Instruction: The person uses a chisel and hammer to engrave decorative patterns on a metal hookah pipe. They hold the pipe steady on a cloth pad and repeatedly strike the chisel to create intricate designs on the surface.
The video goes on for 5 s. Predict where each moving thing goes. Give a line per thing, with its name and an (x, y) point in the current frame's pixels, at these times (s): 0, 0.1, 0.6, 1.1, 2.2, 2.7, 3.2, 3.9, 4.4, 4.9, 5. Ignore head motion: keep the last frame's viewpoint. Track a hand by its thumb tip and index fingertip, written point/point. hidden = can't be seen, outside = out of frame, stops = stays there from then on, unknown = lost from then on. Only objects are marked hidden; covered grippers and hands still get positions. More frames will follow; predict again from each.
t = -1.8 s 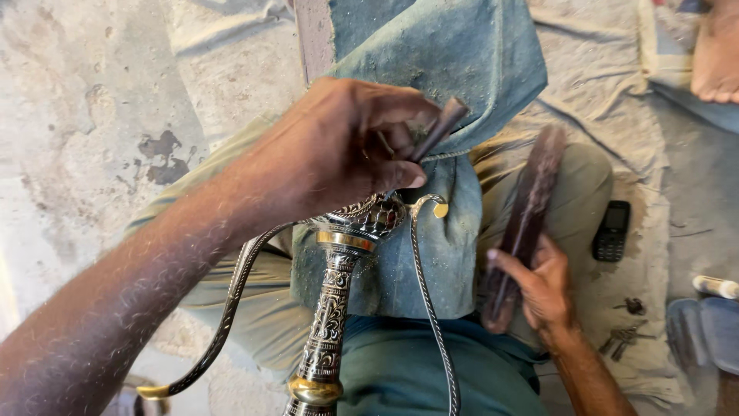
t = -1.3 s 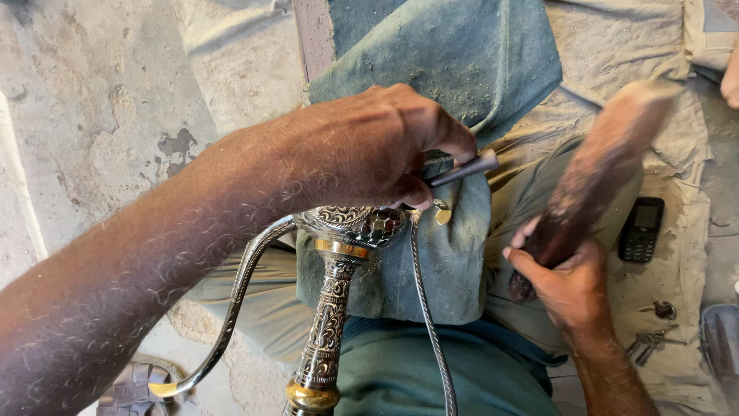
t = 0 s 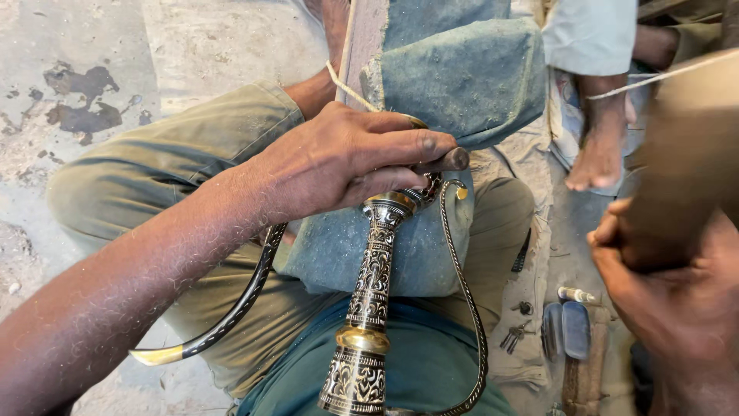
small steel chisel: (439, 164) (434, 170) (437, 163) (430, 159) (424, 157) (419, 159) (380, 143) (382, 149) (388, 150) (390, 156) (393, 155)
dark wooden mallet stick: (684, 168) (623, 172) (683, 153) (699, 152) (614, 145) (732, 172) (589, 115) (580, 73) (556, 105) (551, 130) (598, 104)
left hand: (421, 189)/(453, 141) (420, 191)/(450, 151) (419, 188)/(444, 139) (414, 187)/(435, 138) (411, 180)/(429, 131) (407, 184)/(425, 139) (394, 178)/(356, 157) (394, 176)/(356, 162) (394, 178)/(363, 160) (392, 184)/(382, 151) (390, 184)/(390, 146)
right hand: (599, 238)/(624, 211) (599, 226)/(624, 195) (646, 206)/(634, 190) (680, 227)/(663, 214) (687, 218)/(675, 198) (690, 230)/(685, 203) (648, 201)/(649, 143) (641, 168)/(638, 107) (651, 182)/(652, 130) (667, 153)/(690, 124) (644, 161)/(661, 114)

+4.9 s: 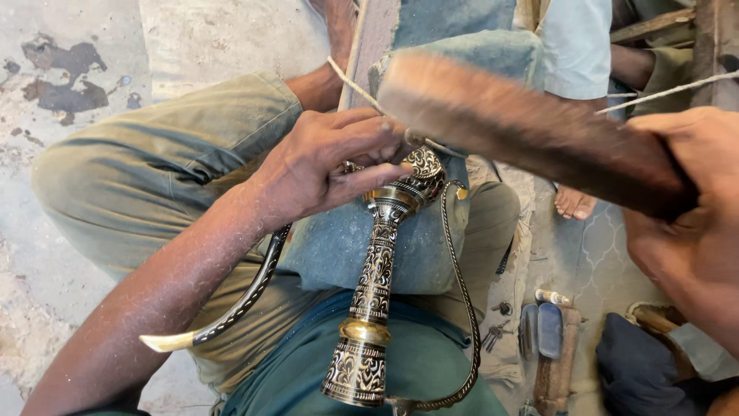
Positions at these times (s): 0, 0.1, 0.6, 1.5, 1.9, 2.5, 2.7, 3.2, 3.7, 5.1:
small steel chisel: (404, 149) (406, 149) (400, 159) (433, 134) (438, 139) (437, 137) (437, 134) (431, 141) (450, 138) (453, 152)
dark wooden mallet stick: (545, 139) (590, 118) (546, 161) (614, 138) (585, 157) (584, 147) (654, 132) (571, 154) (584, 159) (570, 180)
left hand: (403, 176)/(397, 144) (401, 177)/(404, 139) (405, 176)/(402, 149) (419, 172)/(438, 122) (430, 176)/(452, 125) (429, 173)/(447, 123) (422, 172)/(433, 125) (427, 170)/(444, 123) (429, 177)/(435, 134) (436, 182)/(465, 137)
right hand: (646, 166)/(664, 142) (627, 171)/(643, 131) (622, 200)/(625, 177) (576, 227)/(589, 191) (574, 228)/(582, 168) (584, 229)/(583, 168) (591, 214)/(591, 179) (606, 217)/(620, 202) (575, 256)/(599, 200) (564, 258)/(591, 180)

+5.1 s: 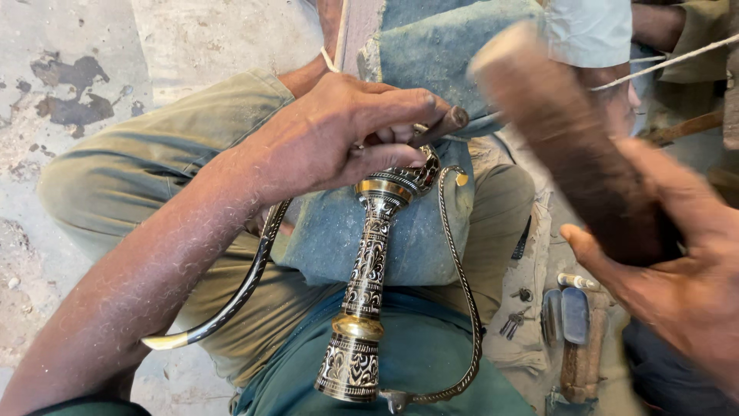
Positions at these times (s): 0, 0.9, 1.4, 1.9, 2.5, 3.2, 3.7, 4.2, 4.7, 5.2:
small steel chisel: (438, 129) (254, 67) (392, 105) (374, 117) (376, 121) (413, 114) (423, 128) (426, 131) (424, 136) (432, 105)
dark wooden mallet stick: (577, 150) (538, 218) (625, 217) (567, 79) (541, 95) (675, 170) (548, 175) (590, 153) (540, 186) (597, 249)
left hand: (422, 163)/(449, 112) (274, 98)/(262, 66) (397, 147)/(361, 118) (390, 151)/(365, 130) (390, 145)/(355, 130) (409, 151)/(422, 100) (410, 159)/(435, 103) (413, 163)/(435, 119) (407, 163)/(435, 119) (418, 151)/(434, 93)
right hand: (575, 236)/(600, 148) (506, 237)/(521, 224) (572, 234)/(596, 190) (582, 168)/(590, 123) (574, 208)/(591, 170) (571, 228)/(592, 206) (566, 255)/(591, 211) (566, 252)/(597, 221) (551, 247)/(579, 222) (478, 229)/(512, 220)

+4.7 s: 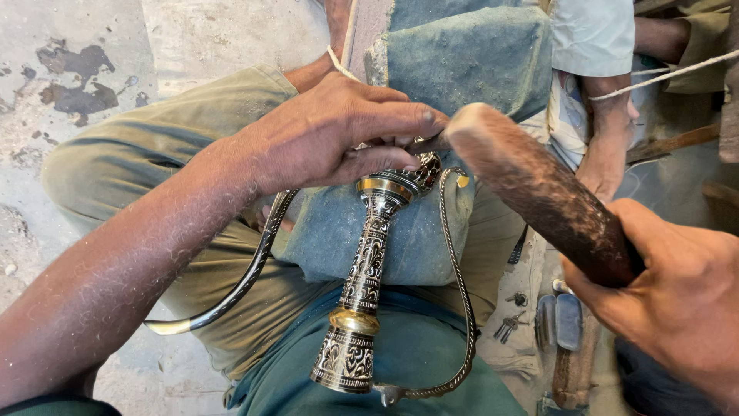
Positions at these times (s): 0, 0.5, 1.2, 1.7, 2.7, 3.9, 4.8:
small steel chisel: (428, 144) (438, 114) (441, 114) (453, 125) (454, 119) (443, 124) (446, 130)
dark wooden mallet stick: (545, 196) (601, 263) (554, 157) (585, 151) (534, 120) (534, 126) (563, 131)
left hand: (411, 171)/(440, 128) (422, 159)/(440, 102) (431, 147)/(451, 94) (439, 152)/(460, 97) (446, 151)/(460, 100) (431, 152)/(448, 106) (434, 156)/(449, 111)
right hand: (554, 259)/(583, 235) (481, 238)/(515, 230) (492, 222)/(513, 199) (520, 200)/(536, 187) (544, 193)/(548, 155) (549, 188)/(555, 158) (546, 196)/(565, 153)

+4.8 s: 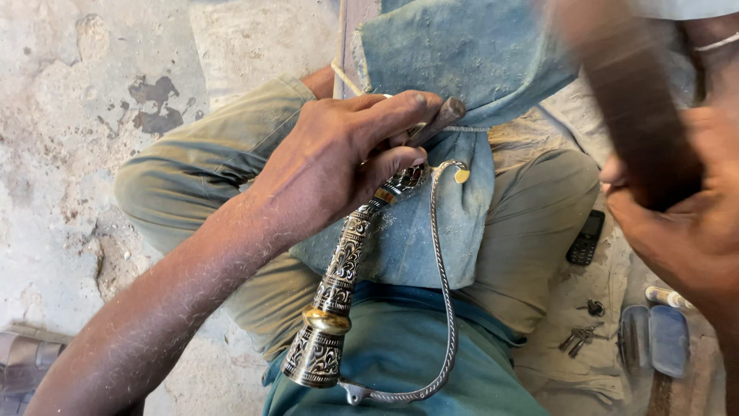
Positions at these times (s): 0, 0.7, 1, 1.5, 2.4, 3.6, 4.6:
small steel chisel: (433, 126) (422, 129) (421, 129) (421, 128) (421, 132) (414, 135) (243, 93)
dark wooden mallet stick: (629, 98) (568, 97) (682, 97) (570, 124) (621, 95) (633, 94) (648, 278)
left hand: (423, 157)/(433, 104) (415, 154)/(421, 109) (411, 162)/(418, 112) (410, 159)/(414, 114) (411, 162)/(419, 113) (409, 162)/(414, 113) (258, 111)/(233, 69)
right hand: (610, 185)/(634, 127) (605, 183)/(606, 129) (610, 180)/(622, 134) (634, 197)/(638, 151) (609, 194)/(625, 145) (621, 172)/(628, 124) (530, 247)/(602, 233)

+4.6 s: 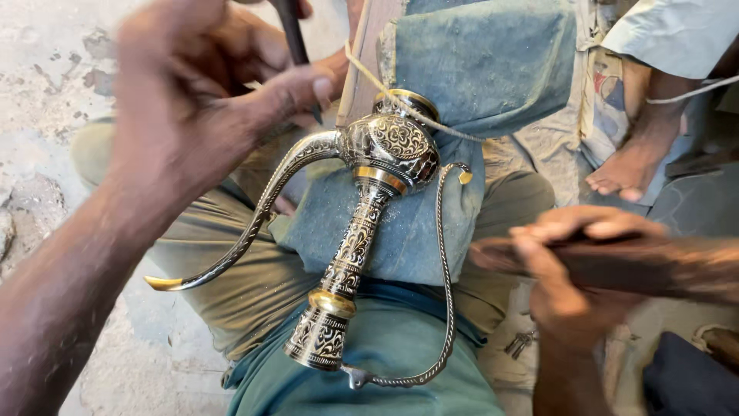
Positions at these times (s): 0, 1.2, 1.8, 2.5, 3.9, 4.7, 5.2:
small steel chisel: (298, 52) (441, 150) (446, 163) (457, 170) (418, 314) (448, 136) (487, 149)
dark wooden mallet stick: (624, 263) (633, 187) (561, 224) (587, 238) (503, 230) (518, 238) (633, 253)
left hand: (310, 74)/(291, 25) (424, 172)/(445, 132) (426, 179)/(459, 141) (427, 179)/(468, 150) (411, 318)/(425, 292) (438, 177)/(419, 158) (457, 177)/(504, 133)
right hand: (523, 238)/(589, 227) (564, 255)/(597, 250) (585, 291)/(627, 271) (562, 277)/(598, 262) (478, 243)/(485, 234) (491, 252)/(500, 239) (540, 278)/(575, 240)

